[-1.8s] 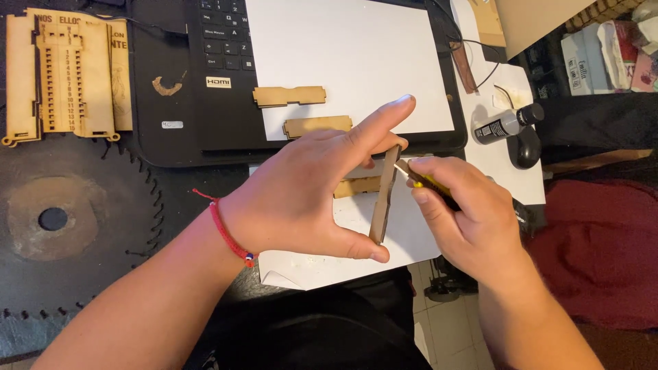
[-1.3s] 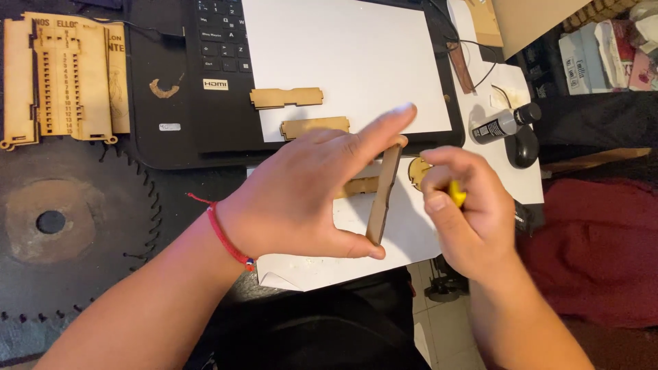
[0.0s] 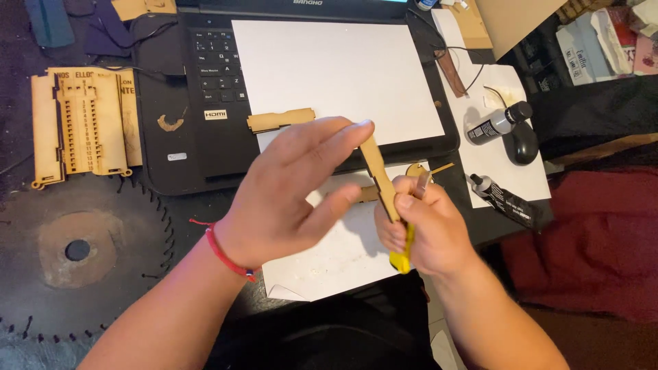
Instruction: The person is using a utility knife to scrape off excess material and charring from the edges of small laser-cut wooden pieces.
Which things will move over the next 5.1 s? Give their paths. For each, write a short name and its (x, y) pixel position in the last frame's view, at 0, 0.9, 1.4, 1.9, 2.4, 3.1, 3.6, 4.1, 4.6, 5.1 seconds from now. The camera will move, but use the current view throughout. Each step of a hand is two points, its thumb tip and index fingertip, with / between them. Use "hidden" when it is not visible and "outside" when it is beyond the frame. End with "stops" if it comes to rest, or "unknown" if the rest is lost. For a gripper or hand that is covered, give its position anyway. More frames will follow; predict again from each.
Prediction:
yellow utility knife: (409, 231) (430, 203) (405, 129) (359, 108) (327, 91) (324, 103) (322, 106) (328, 97) (335, 90) (325, 108)
notched wooden strip: (378, 177) (379, 160) (323, 117) (283, 121) (272, 123) (268, 123) (271, 122) (278, 107) (275, 103) (270, 119)
left hand: (363, 202)/(366, 133) (333, 151)/(342, 151) (266, 102)/(285, 110) (247, 126)/(256, 106) (238, 131)/(244, 110) (243, 130)/(247, 117) (243, 131)/(247, 118) (256, 118)/(251, 119) (255, 119)/(250, 116) (243, 126)/(245, 110)
right hand: (392, 199)/(402, 220) (421, 161)/(421, 187) (369, 102)/(365, 112) (327, 104)/(327, 113) (319, 104)/(317, 118) (311, 118)/(306, 118) (316, 127)/(307, 120) (311, 107)/(306, 103) (325, 99)/(310, 95) (318, 118)/(305, 103)

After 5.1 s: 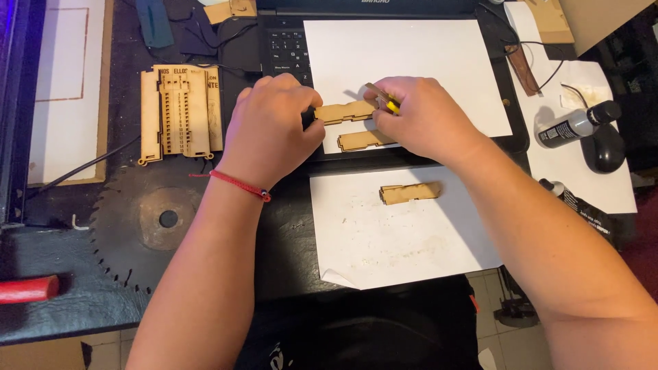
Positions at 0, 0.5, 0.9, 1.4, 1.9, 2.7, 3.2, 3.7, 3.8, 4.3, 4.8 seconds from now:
yellow utility knife: (390, 104) (427, 124) (453, 192) (485, 192) (446, 202) (448, 173) (452, 125) (441, 139) (445, 138) (453, 191) (451, 195)
notched wooden strip: (345, 111) (362, 111) stops
notched wooden strip: (410, 192) (410, 192) (410, 191) (427, 189) (403, 146) (407, 119) (386, 129) (376, 133) stops
left hand: (312, 119)/(315, 104) (321, 113)/(327, 91) (342, 116)/(355, 110) (393, 171)/(413, 147) (397, 142)/(373, 169) (393, 147)/(383, 167) (356, 136)/(351, 148) (354, 146)/(360, 130) (352, 145)/(358, 130) stops
right hand: (383, 113)/(371, 98) (408, 134)/(410, 127) (439, 202)/(429, 180) (443, 199)/(440, 176) (421, 181)/(429, 198) (418, 162)/(417, 157) (409, 119)/(415, 112) (406, 127)/(411, 120) (411, 125)/(414, 115) (430, 198)/(424, 182) (432, 206)/(427, 189)

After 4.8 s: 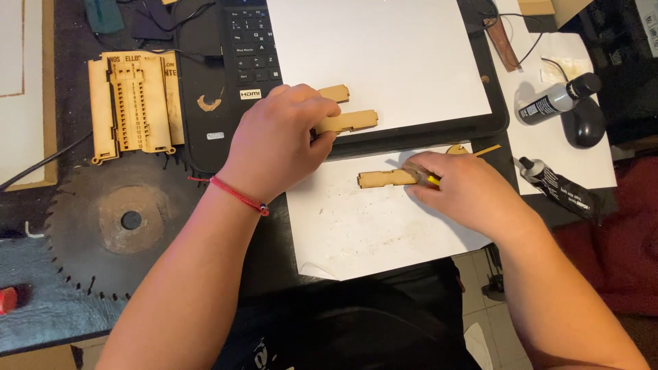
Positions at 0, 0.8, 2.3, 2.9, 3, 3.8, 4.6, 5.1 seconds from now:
yellow utility knife: (430, 179) (440, 175) (389, 173) (358, 173) (358, 175) (355, 175) (354, 175) (353, 170)
notched wooden strip: (388, 178) (394, 174) (272, 132) (155, 136) (143, 139) (104, 148) (90, 158) (111, 151)
left hand: (321, 131)/(331, 120) (343, 141)/(349, 131) (308, 81)/(328, 78) (313, 98)/(339, 95) (317, 100)/(343, 99) (323, 107)/(351, 105) (321, 106)/(348, 100) (317, 103)/(344, 96)
right hand: (411, 191)/(406, 174) (422, 184)/(421, 176) (339, 217)/(359, 150) (328, 236)/(338, 155) (330, 240)/(337, 155) (326, 246)/(341, 177) (324, 245)/(346, 184) (328, 242)/(344, 171)

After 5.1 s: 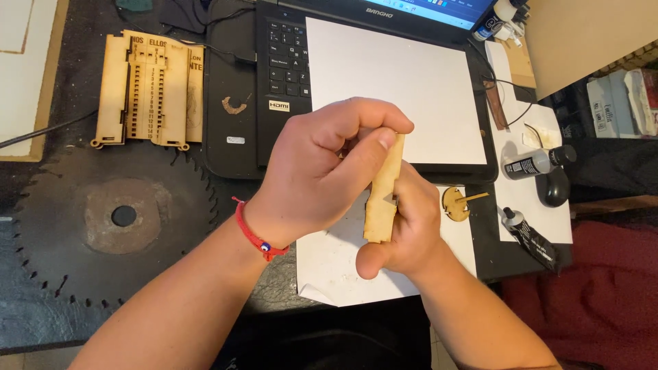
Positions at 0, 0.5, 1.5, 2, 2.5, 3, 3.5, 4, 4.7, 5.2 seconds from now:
yellow utility knife: (394, 202) (394, 201) (391, 214) (395, 202) (419, 228) (466, 238) (458, 252) (496, 219) (459, 188) (440, 187)
notched wooden strip: (385, 188) (384, 188) (384, 183) (384, 186) (392, 184) (424, 186) (420, 188) (417, 196) (421, 186) (427, 198)
left hand: (379, 135)/(405, 134) (380, 134)/(405, 134) (380, 131)/(404, 132) (380, 133)/(404, 133) (385, 132)/(406, 130) (389, 139)/(394, 137) (418, 189)/(421, 186) (379, 189)/(416, 199) (421, 191)/(405, 197) (430, 194)/(407, 209)
right hand: (369, 271)/(376, 200) (369, 270)/(374, 202) (371, 264)/(375, 212) (372, 267)/(381, 205) (371, 242)/(391, 213) (419, 207)/(441, 196) (416, 194)/(427, 193) (437, 215)/(440, 193) (466, 248)/(440, 133) (432, 283)/(415, 157)

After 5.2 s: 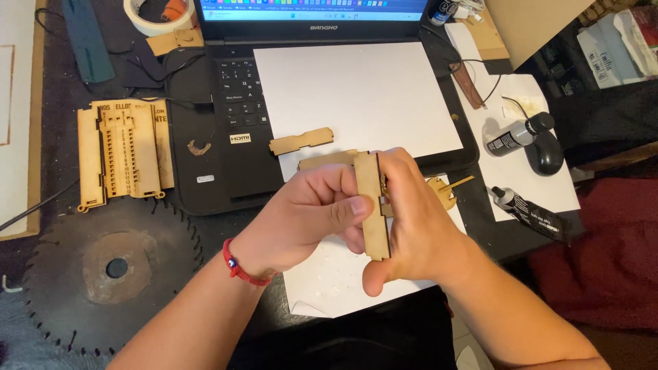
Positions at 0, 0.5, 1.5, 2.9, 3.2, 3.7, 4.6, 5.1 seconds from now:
yellow utility knife: (385, 192) (388, 193) (387, 192) (407, 217) (418, 227) (414, 221) (373, 122) (352, 124)
notched wooden strip: (372, 206) (374, 210) (374, 212) (374, 195) (376, 207) (376, 194) (313, 136) (304, 144)
left hand: (367, 204)/(355, 220) (369, 209)/(355, 224) (369, 208)/(352, 223) (371, 209)/(345, 220) (369, 213)/(350, 225) (351, 205)/(343, 214) (270, 134)/(285, 136) (260, 141)/(274, 137)
right hand: (383, 290)/(365, 165) (382, 294)/(370, 173) (379, 300)/(369, 164) (373, 236)/(378, 190) (392, 212)/(391, 222) (381, 212)/(379, 215) (346, 126)/(353, 140) (333, 132)/(343, 149)

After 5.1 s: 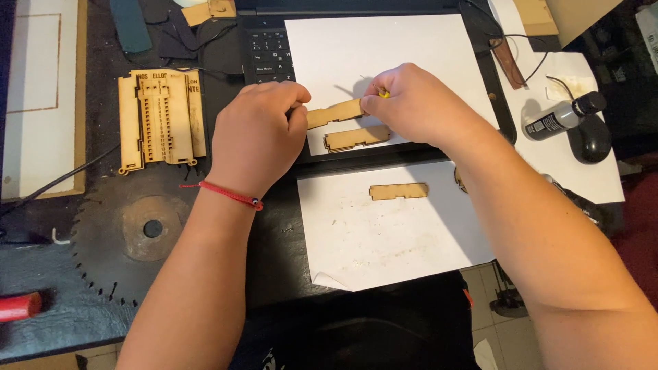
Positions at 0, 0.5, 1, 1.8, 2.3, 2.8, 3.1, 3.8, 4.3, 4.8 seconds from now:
yellow utility knife: (383, 94) (376, 100) (375, 104) (368, 101) (375, 107) (313, 96) (305, 96) (396, 137) (440, 139) (493, 191)
notched wooden strip: (357, 137) (357, 137) (357, 137) (357, 137) (357, 137) (357, 137) (357, 137) (359, 142) (375, 136) (400, 151)
notched wooden strip: (334, 113) (327, 115) (327, 116) (321, 114) (317, 108) (270, 119) (270, 117) (256, 114) stops
stack of notched wooden strips: (332, 118) (328, 117) (328, 116) (323, 114) (318, 108) (272, 119) (271, 116) (256, 114) stops
stack of notched wooden strips: (357, 139) (357, 139) (357, 139) (357, 139) (357, 139) (357, 139) (357, 139) (359, 142) (375, 136) (399, 154)
left hand: (291, 109)/(304, 106) (308, 122)/(297, 113) (303, 130)/(302, 122) (292, 128)/(302, 117) (284, 117)/(296, 110) (236, 117)/(248, 115) (232, 115)/(240, 117) (336, 157)/(333, 135) (340, 141)/(346, 124) (373, 166)/(381, 137)
right hand: (364, 102)/(373, 120) (354, 109)/(359, 98) (360, 123)/(356, 107) (359, 116)/(353, 103) (356, 110)/(352, 99) (310, 107)/(319, 114) (305, 104)/(318, 113) (384, 155)/(377, 131) (400, 152)/(398, 122) (447, 157)/(444, 145)

